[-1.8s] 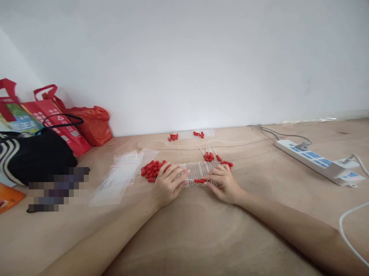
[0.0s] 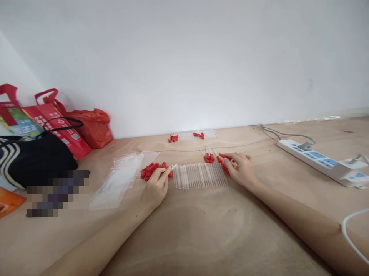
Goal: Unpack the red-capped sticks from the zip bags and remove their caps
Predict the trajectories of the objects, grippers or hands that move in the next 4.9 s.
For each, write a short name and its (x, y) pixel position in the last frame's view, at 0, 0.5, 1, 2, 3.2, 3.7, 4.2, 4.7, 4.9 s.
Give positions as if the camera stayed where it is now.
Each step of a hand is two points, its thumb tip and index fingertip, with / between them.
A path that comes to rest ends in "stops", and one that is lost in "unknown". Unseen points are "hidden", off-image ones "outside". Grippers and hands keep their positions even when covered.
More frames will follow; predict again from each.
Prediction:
red cap: (222, 157) (230, 162) hidden hidden hidden hidden hidden hidden hidden
red cap: (219, 159) (219, 159) (219, 159) (206, 177) (224, 152) (228, 160) hidden hidden hidden
clear thin stick: (214, 153) (214, 153) (214, 153) (194, 174) (179, 167) hidden hidden hidden hidden
red cap: hidden hidden hidden hidden hidden hidden (214, 157) (213, 159) (205, 180)
clear thin stick: hidden hidden hidden hidden hidden hidden hidden (204, 155) (194, 181)
left hand: (167, 176)/(174, 168) (178, 181)/(179, 173) (174, 180)/(178, 174) (183, 180)/(185, 169) (176, 175)/(183, 167) (188, 173)/(193, 167) (197, 190)/(192, 173) (184, 176)/(185, 165) (190, 181)/(193, 172)
right hand: (225, 160)/(222, 158) (229, 159)/(230, 163) (228, 153)/(229, 158) (206, 176)/(208, 177) (226, 156)/(221, 154) (229, 159)/(230, 162) (213, 159)/(216, 160) (213, 162)/(211, 161) (212, 180)/(209, 180)

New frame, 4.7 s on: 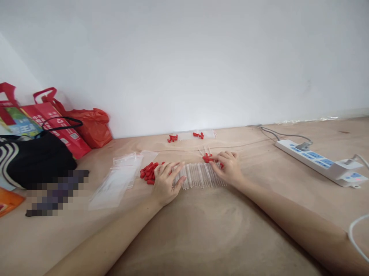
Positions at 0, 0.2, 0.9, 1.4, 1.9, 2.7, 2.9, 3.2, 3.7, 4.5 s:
red cap: (212, 159) (204, 180) (202, 187) (204, 190) (231, 154) (227, 160) hidden hidden hidden hidden
clear thin stick: (204, 156) (193, 181) (194, 187) (195, 190) (180, 166) hidden hidden hidden hidden hidden
red cap: hidden hidden hidden hidden hidden hidden hidden (213, 156) (215, 153) (201, 182)
clear thin stick: hidden hidden hidden hidden hidden hidden hidden (209, 151) (206, 147) (193, 183)
left hand: (184, 176)/(185, 165) (190, 181)/(193, 173) (193, 186)/(191, 188) (190, 187)/(189, 189) (178, 173)/(186, 164) (192, 189)/(191, 178) (181, 185)/(184, 179) (181, 183)/(183, 178) (182, 183)/(184, 176) (192, 183)/(194, 181)
right hand: (212, 162)/(210, 162) (211, 180)/(208, 180) (202, 187)/(203, 187) (208, 190)/(208, 190) (233, 158)/(229, 149) (230, 158)/(233, 158) (228, 148)/(229, 150) (212, 154)/(216, 156) (214, 155)/(216, 158) (204, 183)/(201, 179)

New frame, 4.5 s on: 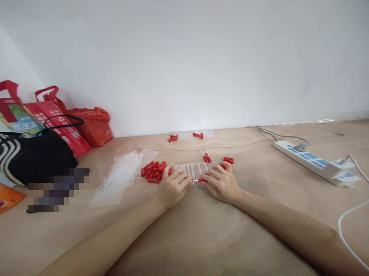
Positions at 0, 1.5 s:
red cap: (201, 180) (231, 154)
clear thin stick: (193, 181) (192, 166)
left hand: (192, 181)/(194, 180) (191, 170)/(193, 171)
right hand: (204, 181)/(201, 178) (233, 156)/(233, 157)

